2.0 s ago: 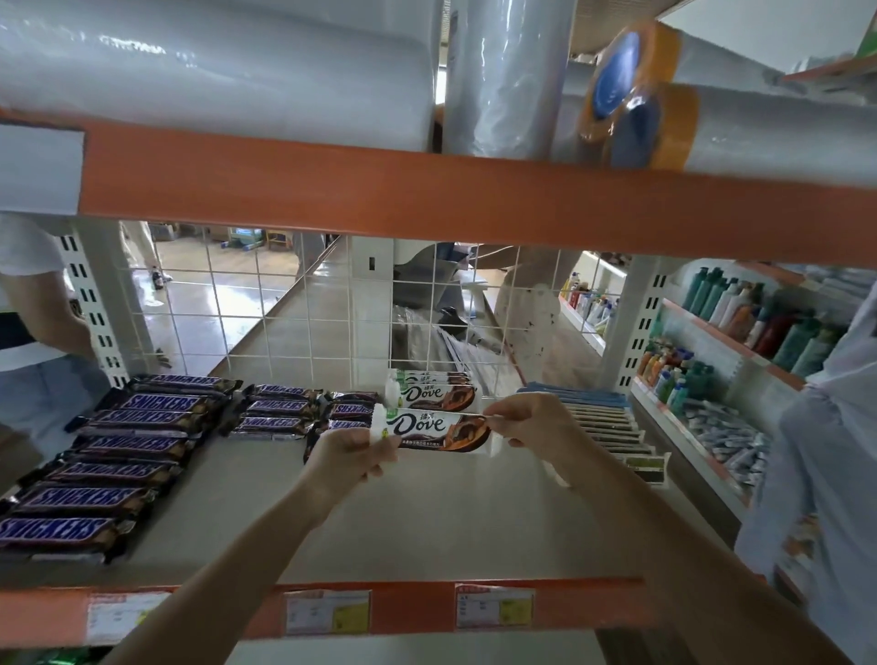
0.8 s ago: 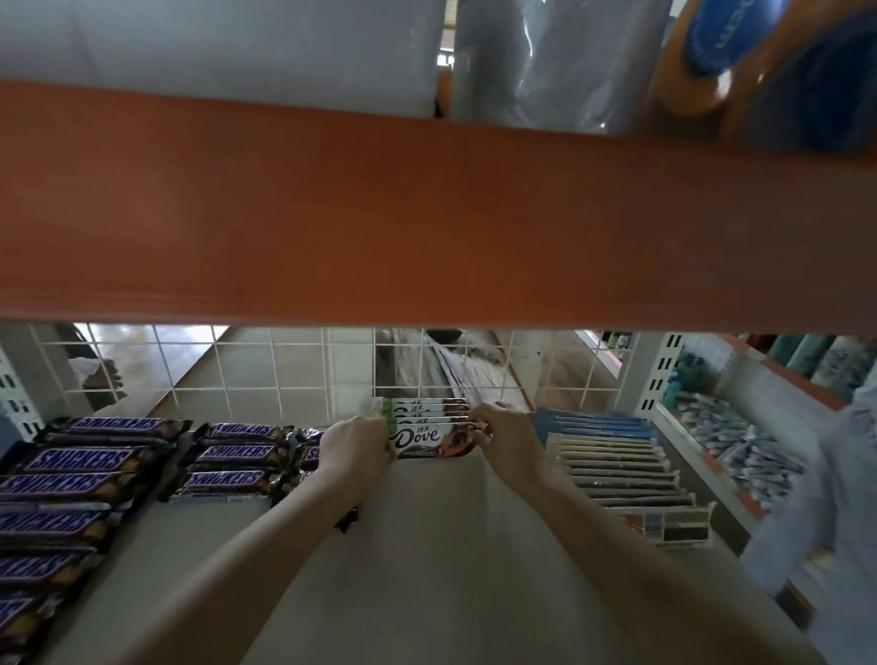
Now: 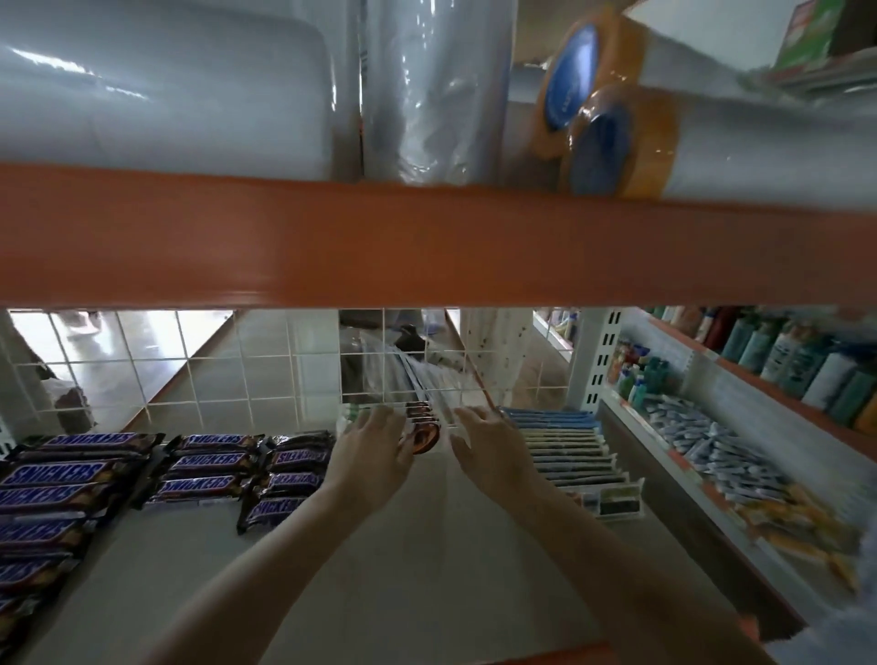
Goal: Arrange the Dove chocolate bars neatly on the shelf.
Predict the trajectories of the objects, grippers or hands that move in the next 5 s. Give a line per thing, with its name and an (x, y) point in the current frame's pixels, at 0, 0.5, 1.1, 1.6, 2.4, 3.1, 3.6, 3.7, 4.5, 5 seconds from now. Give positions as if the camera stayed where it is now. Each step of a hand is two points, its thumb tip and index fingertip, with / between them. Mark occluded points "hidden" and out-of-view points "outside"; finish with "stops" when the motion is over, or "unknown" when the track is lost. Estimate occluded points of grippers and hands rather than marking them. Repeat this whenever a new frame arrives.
white and brown Dove bar: (602, 500) (602, 500) (602, 500) (586, 518) (584, 527) (534, 531) (498, 519) (495, 506) (445, 515) (433, 514)
left hand: (413, 431)/(407, 411) (542, 506)/(515, 456) (564, 530)/(531, 473) (536, 535)/(505, 480) (509, 529)/(476, 483) (454, 505)/(460, 511) (426, 501)/(436, 505) (421, 494)/(433, 496) (408, 521)/(402, 526) (376, 529)/(384, 535)
right hand: (452, 426)/(450, 404) (566, 494)/(569, 453) (606, 519)/(602, 477) (597, 511)/(592, 474) (579, 508)/(577, 501) (549, 483)/(543, 478) (534, 505)/(534, 515) (532, 487)/(536, 497) (521, 440)/(511, 439) (472, 464)/(472, 481)

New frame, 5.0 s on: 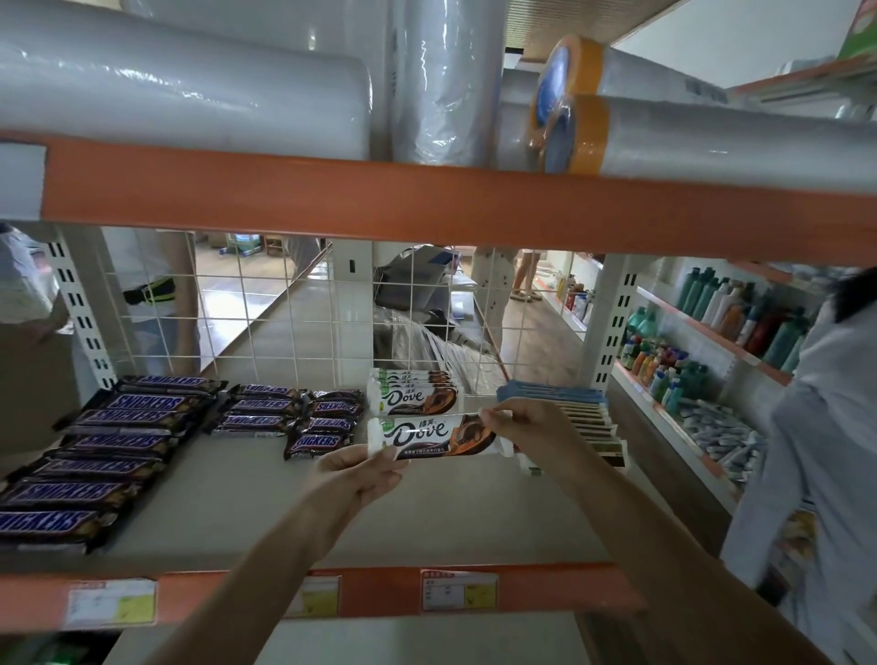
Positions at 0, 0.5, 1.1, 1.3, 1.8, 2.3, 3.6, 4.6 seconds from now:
white and brown Dove bar: (437, 435) (425, 435) (417, 415) (417, 415) (416, 402) stops
white and blue Dove bar: hidden (578, 453) (578, 453) (578, 453) (578, 453) (578, 453) (578, 453) (555, 456)
left hand: (394, 454)/(400, 458) (381, 448)/(383, 461) (383, 414)/(374, 429) (381, 407)/(376, 415) (376, 403)/(374, 411) (381, 399)/(372, 374) (557, 463)/(537, 423) (510, 448)/(491, 421)
right hand: (476, 409)/(475, 423) (459, 417)/(464, 423) (448, 406)/(451, 414) (451, 411)/(451, 421) (450, 400)/(451, 399) (453, 399)/(460, 372) (598, 472)/(602, 435) (576, 456)/(576, 454)

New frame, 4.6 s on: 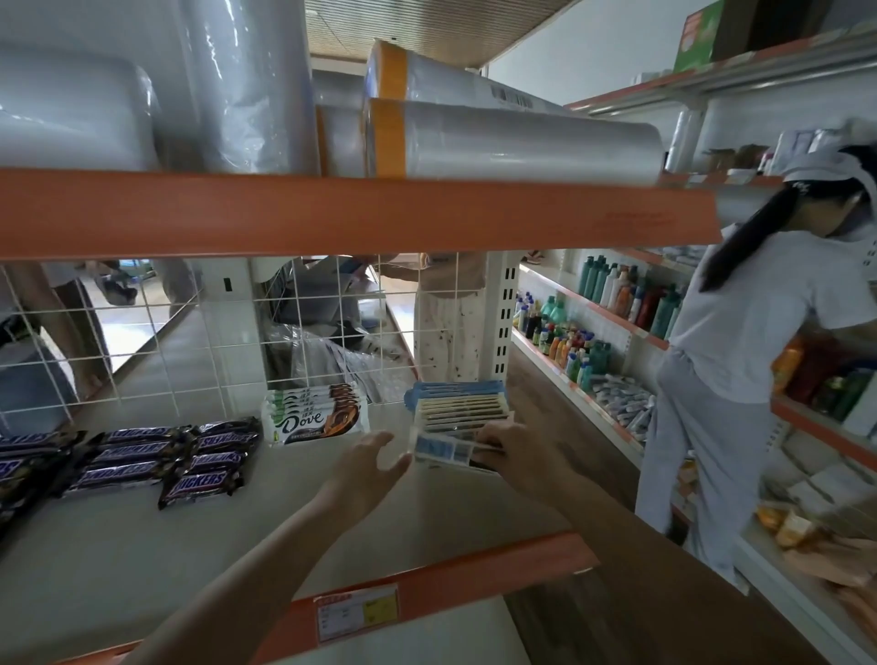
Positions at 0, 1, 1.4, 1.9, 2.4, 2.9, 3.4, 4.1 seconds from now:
white and blue Dove bar: (455, 451) (373, 444) (362, 422) (355, 451) (340, 454) (325, 454) (317, 447) (317, 431)
left hand: (409, 452)/(391, 427) (336, 444)/(340, 449) (295, 422)/(329, 462) (318, 456)/(323, 465) (300, 458)/(309, 464) (277, 480)/(273, 482) (271, 467)/(269, 476) (273, 435)/(272, 438)
right hand: (472, 448)/(474, 446) (419, 439)/(415, 442) (419, 410)/(421, 411) (431, 443)/(413, 431) (389, 434)/(393, 449) (375, 431)/(376, 433) (360, 433)/(369, 432) (352, 420)/(361, 417)

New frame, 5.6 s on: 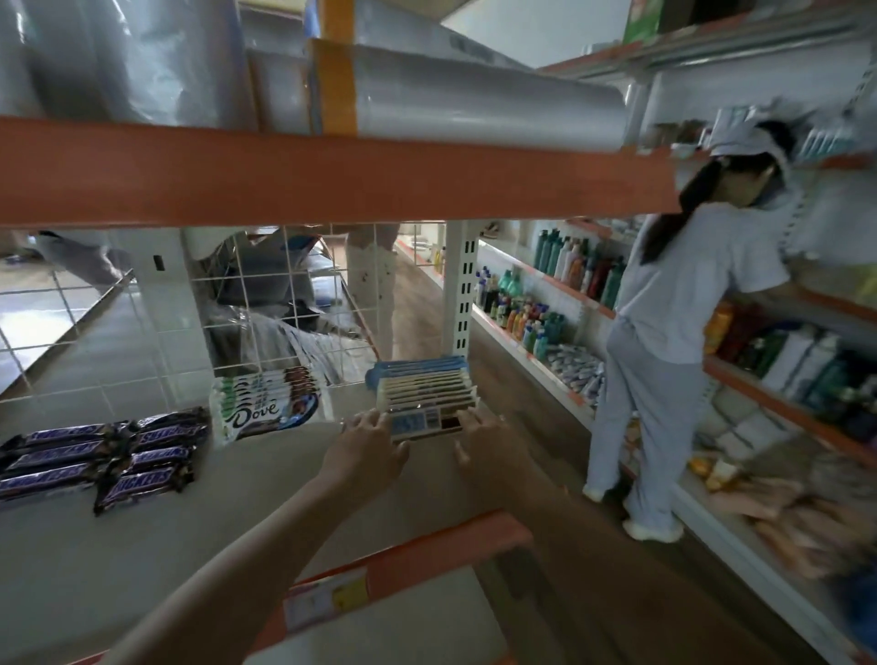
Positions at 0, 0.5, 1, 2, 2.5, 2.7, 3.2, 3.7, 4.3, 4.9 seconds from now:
white and blue Dove bar: (428, 421) (428, 421) (423, 422) (344, 439) (332, 443) (304, 430) (267, 450) (260, 461) (256, 447) (262, 420)
left hand: (411, 435)/(393, 408) (398, 431)/(375, 414) (374, 432)/(354, 407) (300, 436)/(305, 437) (284, 439)/(292, 445) (246, 423)/(289, 455) (224, 461)/(226, 475) (220, 480)/(222, 492) (223, 466)/(185, 502) (232, 429)/(223, 435)
right hand: (456, 435)/(454, 414) (445, 429)/(443, 405) (435, 421)/(438, 400) (397, 403)/(390, 413) (385, 419)/(383, 424) (370, 421)/(372, 420) (363, 431)/(351, 397) (331, 421)/(337, 439) (317, 419)/(328, 425) (311, 408)/(316, 395)

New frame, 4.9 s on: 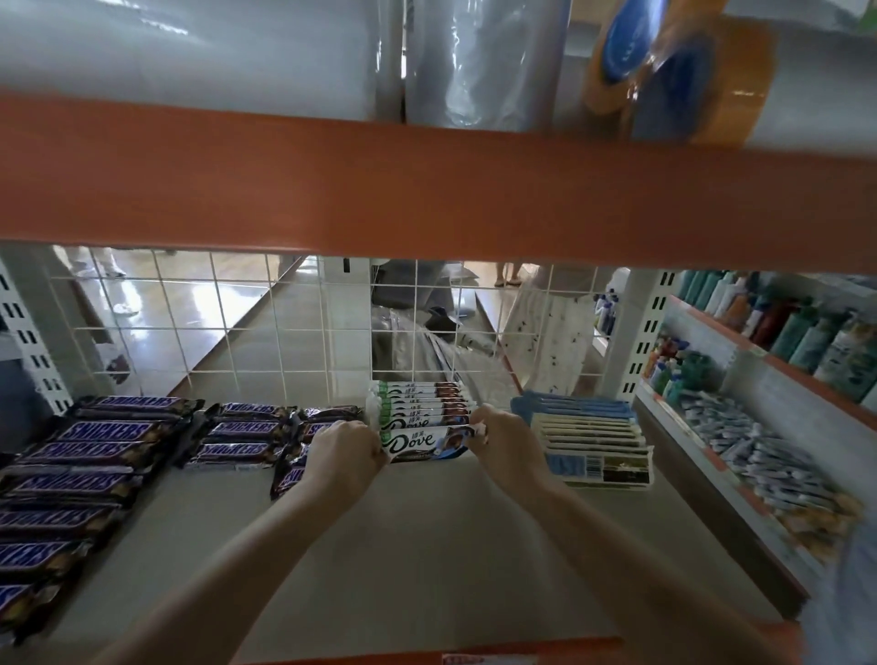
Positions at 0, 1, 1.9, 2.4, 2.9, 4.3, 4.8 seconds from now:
white and blue Dove bar: (598, 468) (598, 468) (598, 468) (593, 473) (601, 487) (497, 480) (489, 506)
left hand: (388, 439)/(376, 441) (471, 438)/(459, 423) (577, 481)/(547, 445) (528, 470)/(505, 437) (514, 496)/(497, 462) (418, 459)/(444, 496) (426, 496)/(430, 499)
right hand: (463, 433)/(468, 419) (500, 439)/(505, 404) (619, 481)/(619, 442) (609, 468)/(608, 444) (609, 478)/(605, 472) (565, 461)/(563, 469) (567, 520)/(558, 486)

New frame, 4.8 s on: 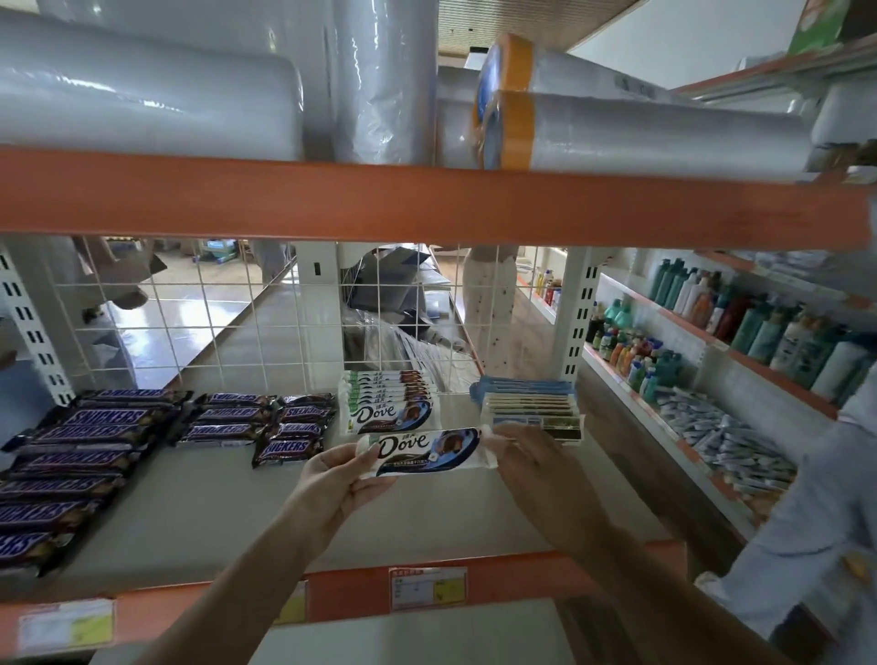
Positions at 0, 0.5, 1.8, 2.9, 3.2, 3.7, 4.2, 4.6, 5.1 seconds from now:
white and blue Dove bar: (426, 451) (425, 454) (392, 431) (390, 419) stops
white and blue Dove bar: (548, 428) (548, 428) (548, 428) (548, 428) (548, 428) (548, 428) (548, 428) (520, 427) (527, 421)
left hand: (380, 452)/(382, 453) (381, 452)/(383, 452) (354, 430)/(345, 443) (370, 414)/(362, 411) (438, 425)/(432, 410) (529, 448)/(518, 421) (521, 436)/(513, 412) (499, 425)/(489, 400) (486, 425)/(473, 406)
right hand: (499, 470)/(486, 437) (471, 433)/(466, 440) (422, 429)/(431, 418) (443, 405)/(437, 387) (472, 431)/(473, 406) (571, 450)/(579, 415) (556, 434)/(554, 404) (543, 428)/(546, 407) (549, 429)/(544, 417)

